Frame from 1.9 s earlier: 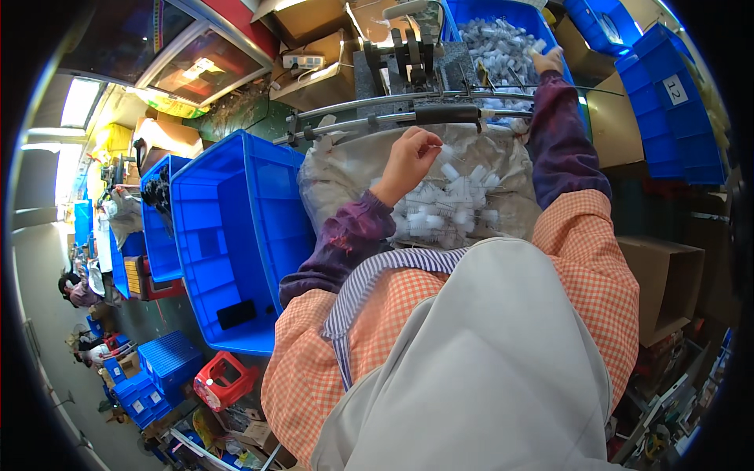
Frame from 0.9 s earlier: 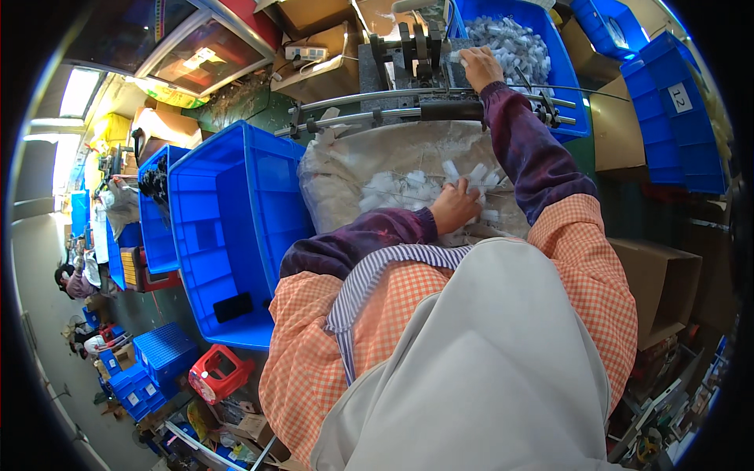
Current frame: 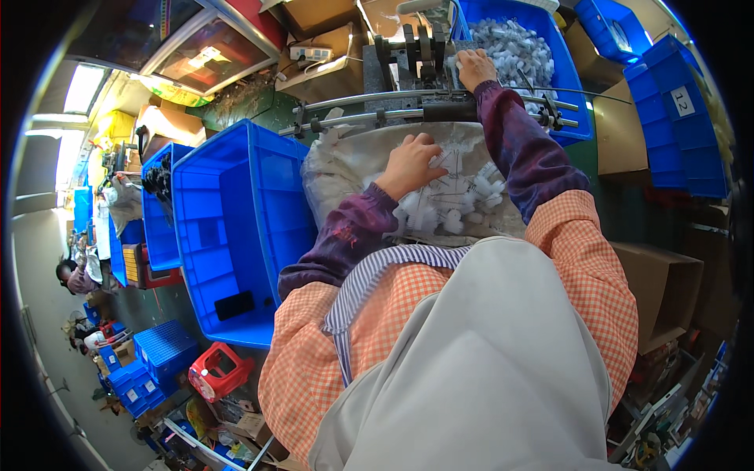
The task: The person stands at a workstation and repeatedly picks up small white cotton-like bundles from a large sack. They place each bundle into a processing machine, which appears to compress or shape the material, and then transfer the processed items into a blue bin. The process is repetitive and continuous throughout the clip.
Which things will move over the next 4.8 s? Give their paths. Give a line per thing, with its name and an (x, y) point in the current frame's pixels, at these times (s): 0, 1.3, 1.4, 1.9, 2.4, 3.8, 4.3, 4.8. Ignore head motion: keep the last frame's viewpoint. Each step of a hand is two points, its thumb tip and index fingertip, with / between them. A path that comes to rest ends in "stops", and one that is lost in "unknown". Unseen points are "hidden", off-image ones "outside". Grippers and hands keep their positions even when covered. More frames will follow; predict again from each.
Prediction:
small white bristly roller: (437, 160) (412, 130) (414, 129) (463, 118) (453, 61) (441, 63) (443, 69) (453, 63)
left hand: (443, 172)/(436, 155) (410, 129)/(410, 114) (413, 129)/(414, 114) (452, 122)/(452, 109) (446, 185)/(445, 171) (428, 147)/(426, 143) (436, 148)/(435, 144) (435, 142)/(434, 139)
right hand: (458, 64)/(459, 59) (460, 67)/(463, 66) (464, 66)/(466, 65) (488, 88)/(483, 78) (464, 64)/(461, 60) (453, 71)/(457, 66) (444, 72)/(448, 67) (467, 67)/(468, 64)

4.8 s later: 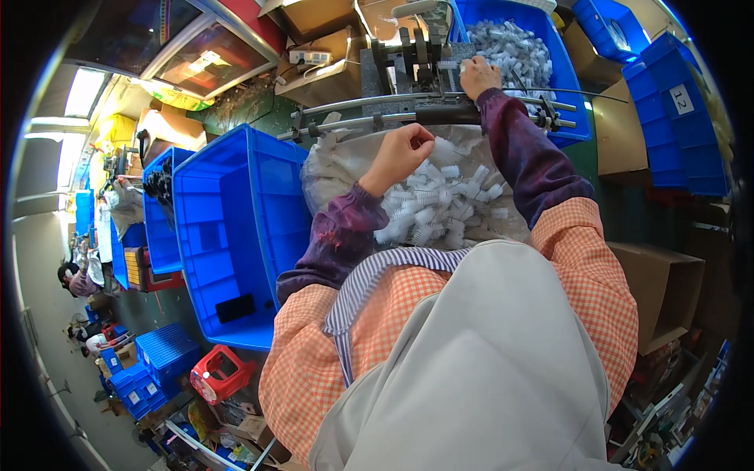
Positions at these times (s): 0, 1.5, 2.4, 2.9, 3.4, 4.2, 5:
small white bristly roller: (443, 146) (447, 64) (433, 66) (448, 65) hidden hidden hidden
small white bristly roller: hidden hidden hidden hidden (455, 148) (450, 63) (450, 65)
left hand: (432, 145)/(430, 142) (415, 170)/(421, 157) (427, 168)/(428, 154) (426, 166)/(425, 154) (439, 158)/(439, 158) (429, 180)/(431, 164) (414, 168)/(424, 152)
right hand: (463, 69)/(464, 66) (453, 66)/(452, 63) (439, 72)/(446, 68) (462, 71)/(463, 67) (525, 65)/(528, 61) (458, 69)/(455, 67) (460, 72)/(466, 66)

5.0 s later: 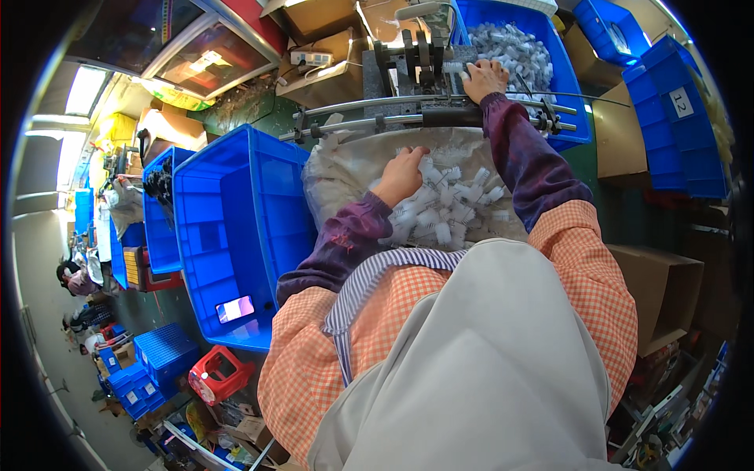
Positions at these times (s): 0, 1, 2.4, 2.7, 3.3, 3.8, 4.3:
small white bristly roller: (454, 67) (469, 59) hidden hidden hidden hidden hidden
small white bristly roller: hidden (428, 137) (450, 66) (454, 67) (438, 73) hidden hidden
small white bristly roller: hidden hidden hidden hidden (430, 151) (446, 136) (463, 75)
left hand: (416, 170)/(426, 153) (431, 138)/(430, 132) (426, 163)/(427, 158) (426, 162)/(428, 157) (423, 154)/(425, 143) (439, 138)/(440, 129) (450, 176)/(442, 164)
right hand: (463, 74)/(469, 68) (491, 62)/(496, 63) (455, 68)/(452, 63) (465, 71)/(469, 66) (441, 76)/(445, 71) (516, 61)/(517, 60) (464, 82)/(461, 78)

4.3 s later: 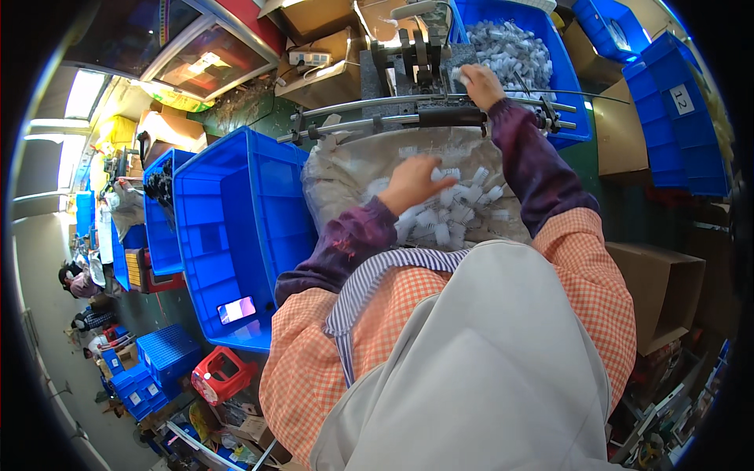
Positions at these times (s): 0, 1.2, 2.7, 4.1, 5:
small white bristly roller: (458, 74) (446, 66) (470, 54) hidden hidden
small white bristly roller: hidden (414, 146) (429, 128) (449, 66) (452, 65)
left hand: (447, 176)/(438, 164) (418, 145)/(414, 141) (425, 134)/(423, 123) (417, 181)/(407, 181) (421, 166)/(431, 155)
right hand: (460, 81)/(456, 76) (451, 65)/(451, 62) (492, 60)/(493, 60) (460, 72)/(466, 67) (467, 70)/(466, 65)

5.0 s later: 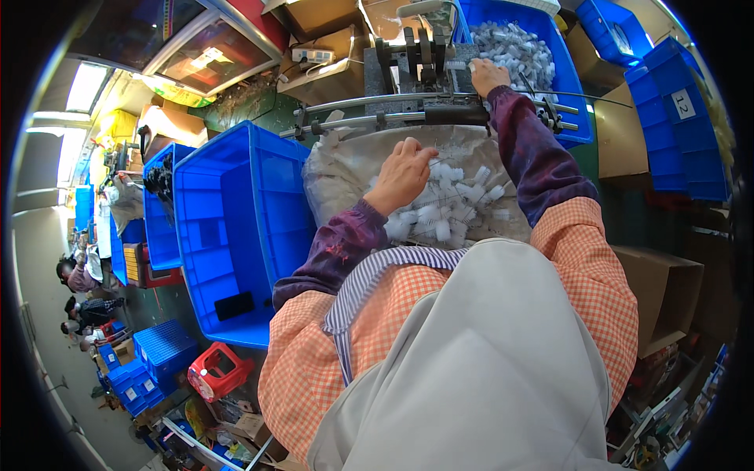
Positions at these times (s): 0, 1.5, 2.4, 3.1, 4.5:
left hand: (425, 163)/(434, 152) (438, 167)/(441, 163) (439, 167)/(439, 163) (440, 163)/(447, 157) (412, 158)/(413, 150)
right hand: (472, 70)/(471, 65) (456, 66)/(456, 62) (462, 72)/(469, 64) (457, 74)/(459, 69) (458, 69)/(456, 64)

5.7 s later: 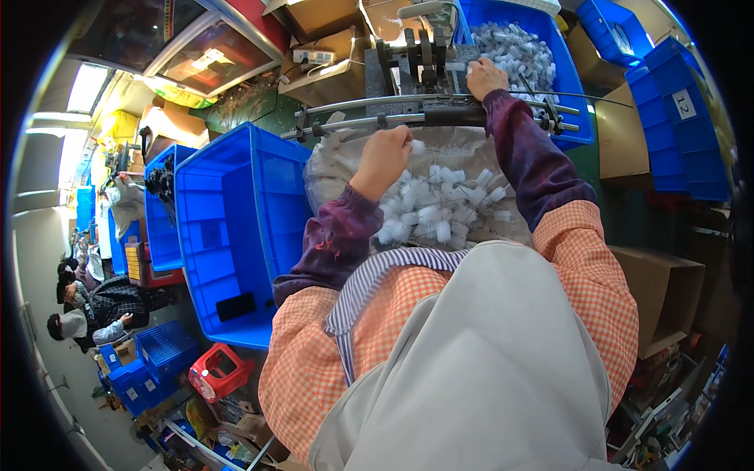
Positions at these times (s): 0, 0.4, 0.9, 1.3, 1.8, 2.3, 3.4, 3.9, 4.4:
small white bristly roller: (417, 147) (453, 135) (458, 68) (451, 67) stops
left hand: (409, 146)/(407, 140) (447, 136)/(445, 130) (415, 176)/(404, 168) (407, 183)/(406, 176) (415, 164)/(407, 156) (425, 162)/(413, 163) (439, 143)/(418, 114) stops
right hand: (468, 72)/(470, 69) (525, 73)/(526, 66) (464, 71)/(461, 68) (456, 68)/(455, 64) (454, 67)/(455, 64) (451, 68)/(451, 65) (452, 62)/(458, 63) (451, 64)/(455, 63) (452, 66)/(451, 63)

